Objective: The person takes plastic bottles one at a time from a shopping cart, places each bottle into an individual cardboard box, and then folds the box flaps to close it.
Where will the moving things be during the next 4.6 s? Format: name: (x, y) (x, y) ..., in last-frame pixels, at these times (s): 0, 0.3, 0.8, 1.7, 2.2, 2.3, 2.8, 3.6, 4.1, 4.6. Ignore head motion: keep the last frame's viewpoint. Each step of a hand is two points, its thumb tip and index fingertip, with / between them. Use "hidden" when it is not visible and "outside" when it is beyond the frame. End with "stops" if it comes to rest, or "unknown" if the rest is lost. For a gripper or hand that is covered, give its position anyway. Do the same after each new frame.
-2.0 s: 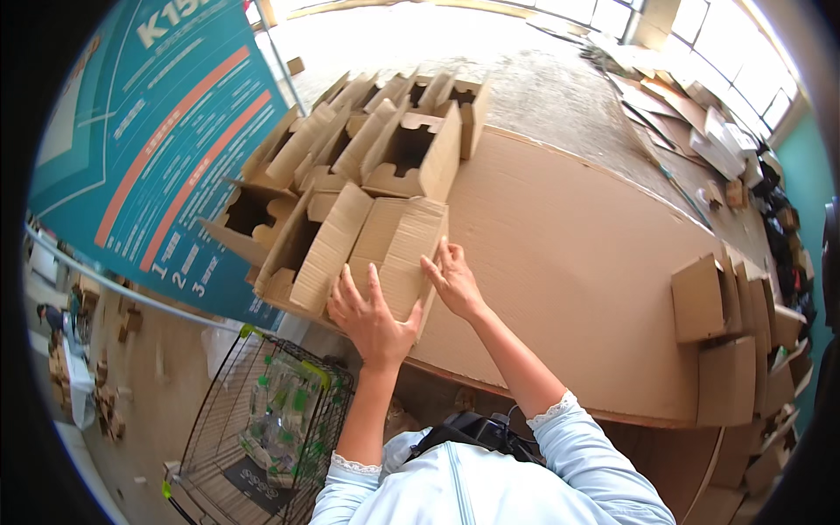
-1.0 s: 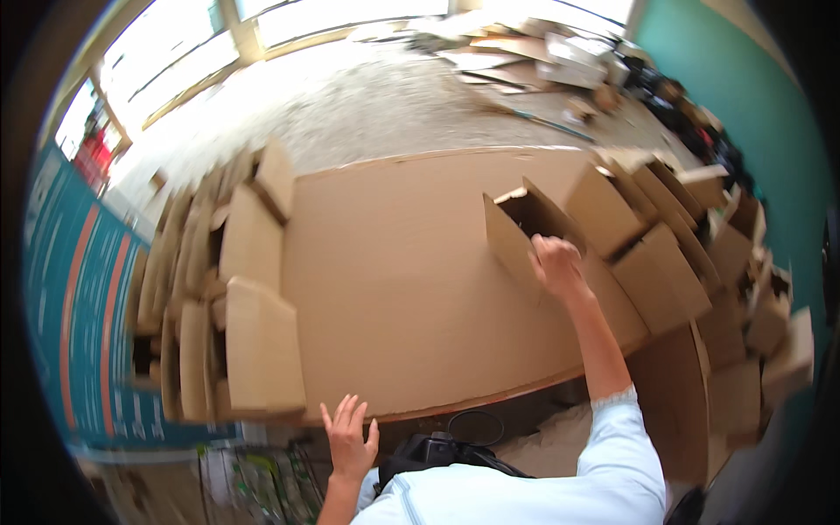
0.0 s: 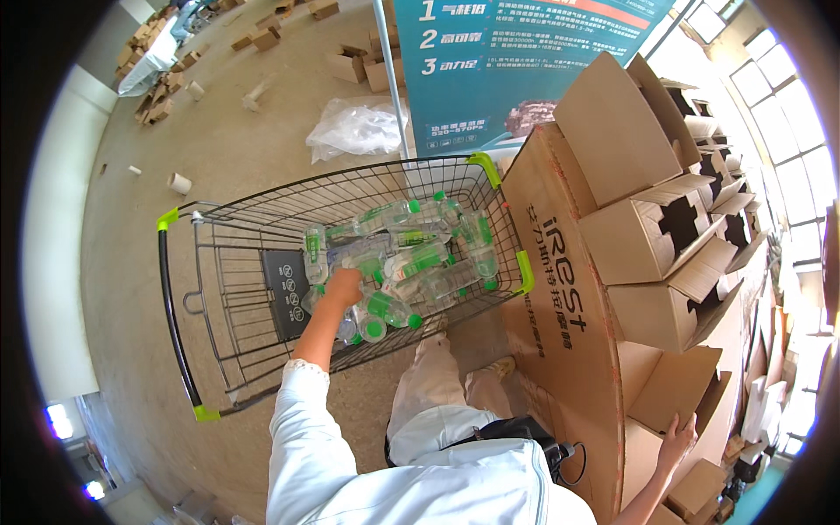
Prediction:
small brown cardboard box: (680, 391) (683, 406) (678, 400) (683, 440) (697, 422) (700, 419) (673, 392) (685, 408) (683, 405) (705, 384)
clear plastic bottle with green cap: (390, 310) (395, 319) (384, 309) (723, 438) (656, 391) (661, 389) (639, 374) (670, 395) hidden hidden
left hand: (356, 293)/(357, 281) (378, 311)/(389, 303) (363, 318)/(372, 293) (698, 452)/(727, 432) (642, 385)/(658, 372) (645, 386)/(660, 368) (623, 370)/(634, 351) (655, 394)/(677, 361) (650, 396)/(684, 373) (662, 381)/(702, 370)
right hand: (678, 416)/(692, 412) (676, 437)/(693, 431) (678, 437)/(690, 428) (659, 453)/(663, 452) (672, 445)/(687, 443) (686, 432)/(703, 430) (679, 404)/(673, 412) (654, 433)/(665, 423) (652, 423)/(676, 407) (680, 408)/(706, 397)

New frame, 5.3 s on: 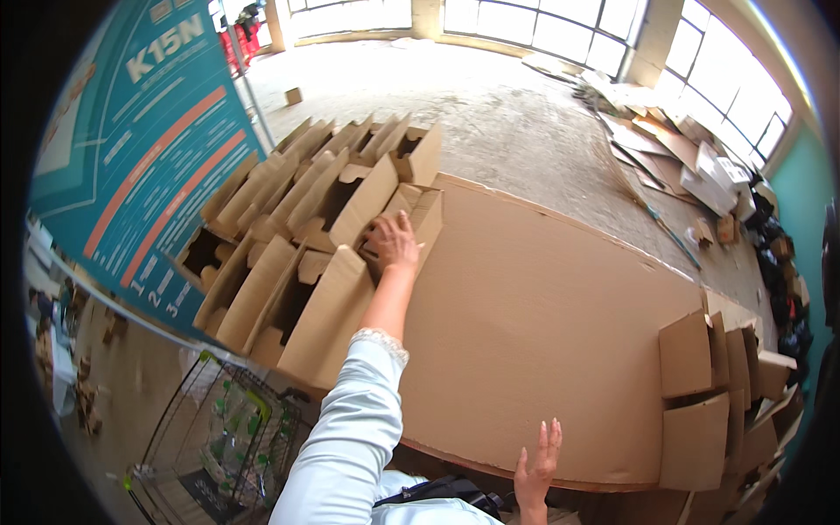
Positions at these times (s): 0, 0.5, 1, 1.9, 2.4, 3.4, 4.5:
large brown cardboard box: (696, 441) (696, 441) (696, 441) (693, 440) (547, 394) (516, 352) (443, 374)
clear plastic bottle with green cap: hidden hidden hidden hidden hidden (263, 428) (198, 442)
left hand: (419, 247)/(400, 211) (419, 374)/(409, 335) (379, 462)/(376, 434) (425, 422)/(427, 398) (431, 424)/(431, 390) (262, 444)/(253, 434) (201, 442)/(191, 431)
right hand: (525, 454)/(544, 423) (480, 436)/(477, 403) (379, 460)/(378, 435) (697, 451)/(706, 444) (559, 447)/(554, 444) (560, 393)/(564, 376) (492, 433)/(476, 398)

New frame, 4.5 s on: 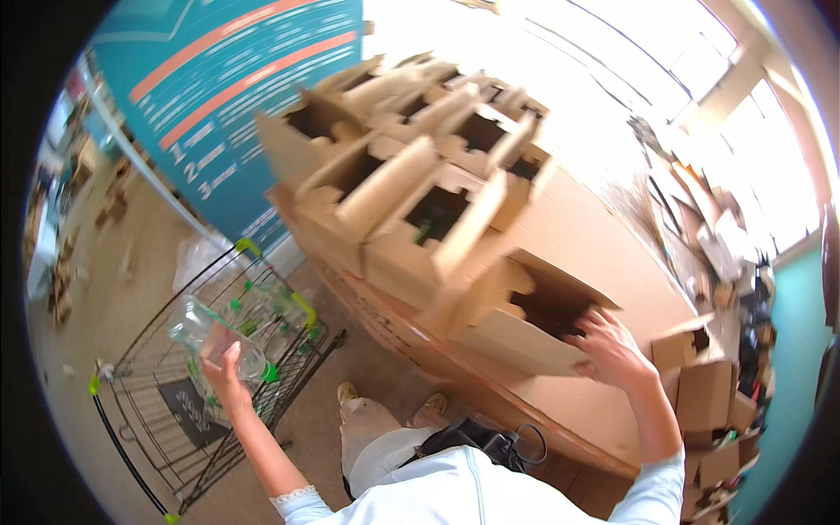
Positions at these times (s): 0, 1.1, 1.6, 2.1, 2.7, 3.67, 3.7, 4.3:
large brown cardboard box: (535, 315) (670, 318) (524, 319) (579, 316) (526, 324) (498, 320) (496, 319) (533, 272)
clear plastic bottle with green cap: (223, 344) (500, 330) hidden hidden hidden hidden hidden (516, 330)
clear plastic bottle with green cap: hidden hidden hidden hidden hidden (290, 350) (290, 350) (209, 346)
left hand: (231, 344)/(216, 328) (471, 324)/(481, 310) (467, 318)/(495, 306) (503, 324)/(524, 300) (331, 372)/(318, 339) (305, 364)/(294, 340) (306, 364)/(294, 340) (208, 369)/(214, 352)
right hand: (576, 373)/(570, 340) (562, 377)/(564, 377) (654, 358)/(664, 347) (686, 336)/(701, 330) (536, 340)/(540, 329) (576, 369)/(582, 354) (573, 368)/(579, 354) (545, 360)/(545, 355)

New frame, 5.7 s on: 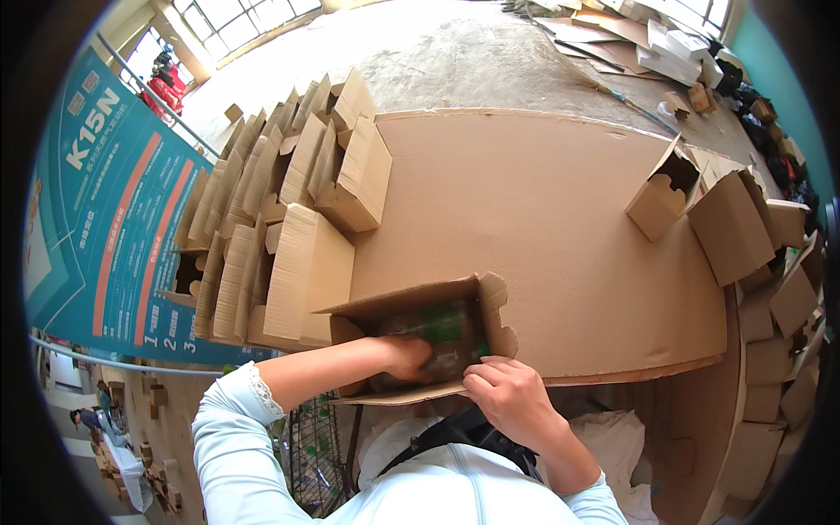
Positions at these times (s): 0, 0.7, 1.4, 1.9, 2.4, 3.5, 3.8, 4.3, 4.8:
large brown cardboard box: (417, 339) (410, 346) (418, 341) (435, 334) (461, 193) (416, 112) (410, 118) stops
narrow brown cardboard box: (663, 192) (663, 192) (663, 192) (663, 192) (663, 192) (663, 192) (669, 191) (514, 268) (420, 298)
clear plastic bottle with green cap: (440, 361) (416, 366) hidden hidden hidden hidden hidden hidden hidden
left hand: (422, 388)/(414, 368) (370, 412)/(351, 385) (395, 407)/(379, 343) (392, 385)/(390, 311) (442, 222)/(420, 171) (405, 124)/(371, 98) (446, 275)/(445, 231) (393, 397)/(382, 378) (288, 455)/(285, 455)
right hand: (473, 390)/(472, 384) (474, 395)/(470, 345) (468, 338)/(460, 314) (495, 334)/(497, 314) (528, 157)/(530, 150) (598, 269)/(609, 238) (645, 222)/(655, 210) (508, 324)/(506, 296) (466, 339)/(439, 315)

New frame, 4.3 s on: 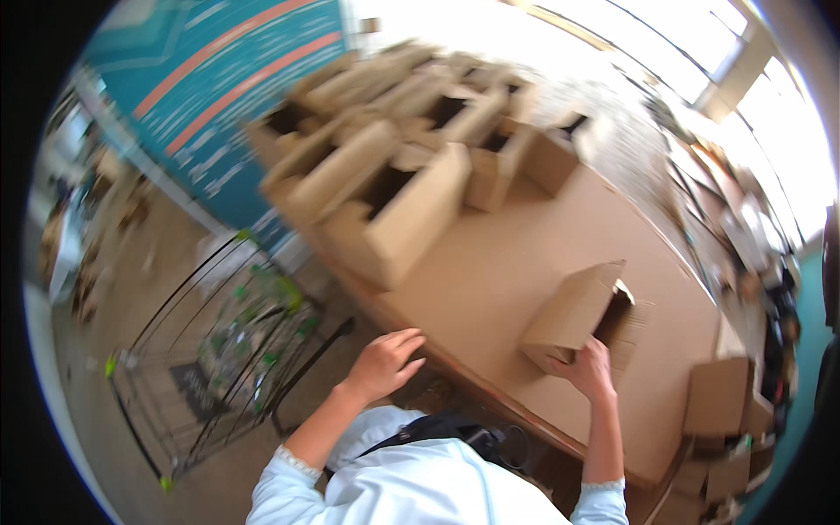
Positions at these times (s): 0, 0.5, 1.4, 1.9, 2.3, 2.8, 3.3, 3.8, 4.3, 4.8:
narrow brown cardboard box: (584, 322) (515, 297) (522, 301) (524, 306) (523, 344) (518, 349) (536, 354) (535, 347) stops
clear plastic bottle with green cap: hidden (259, 372) (283, 394) (222, 340) (323, 289) (525, 353) hidden hidden hidden (520, 343)
left hand: (420, 362)/(421, 339) (244, 345)/(239, 343) (283, 406)/(281, 381) (227, 347)/(222, 347) (298, 346)/(326, 240) (493, 361)/(506, 335) (508, 348)/(514, 351) (262, 265)/(269, 255) (263, 265)/(268, 258) (482, 356)/(497, 326)
right hand: (550, 360)/(563, 338) (523, 352)/(517, 320) (528, 371)/(524, 357) (516, 371)/(507, 336) (549, 410)/(547, 408) (558, 413)/(558, 410) (551, 423)/(556, 383) (561, 397)/(566, 378) (550, 390)/(607, 365) (550, 385)/(572, 368)

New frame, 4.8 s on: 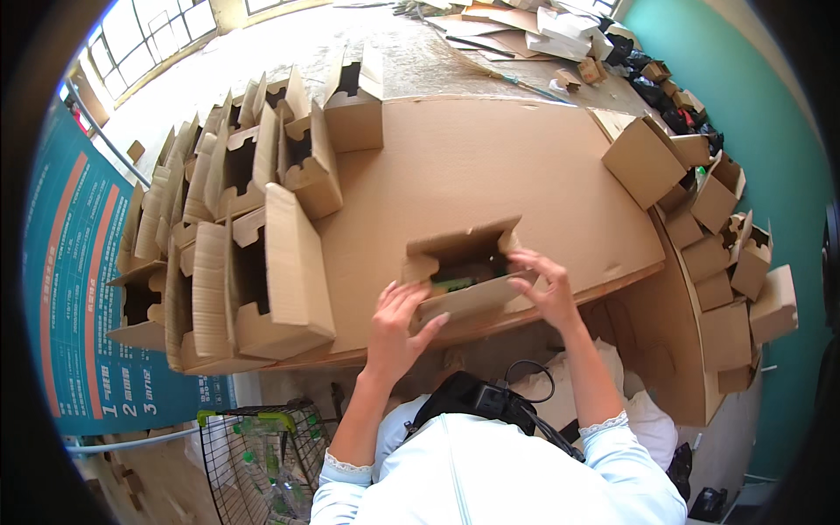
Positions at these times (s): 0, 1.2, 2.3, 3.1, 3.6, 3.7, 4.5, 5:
narrow brown cardboard box: (466, 276) (447, 247) (348, 169) (360, 165) stops
wide brown cardboard box: (646, 160) (646, 160) (646, 160) (643, 171) (483, 227) (469, 239) (541, 191) (524, 210)
clear plastic bottle with green cap and label: hidden hidden hidden hidden hidden hidden (310, 493) (289, 494)
left hand: (441, 318)/(427, 288) (444, 290)/(434, 233) (355, 178)/(328, 159) (344, 252)/(337, 233) (351, 357)/(341, 343) (317, 408)/(306, 398) (321, 498)/(305, 497) (299, 491)/(281, 499)
right hand: (510, 284)/(512, 256) (476, 243)/(478, 200) (550, 266)/(554, 243) (637, 184)/(635, 183) (528, 267)/(532, 262) (528, 276)/(536, 267) (594, 206)/(593, 193) (585, 231)/(584, 222)

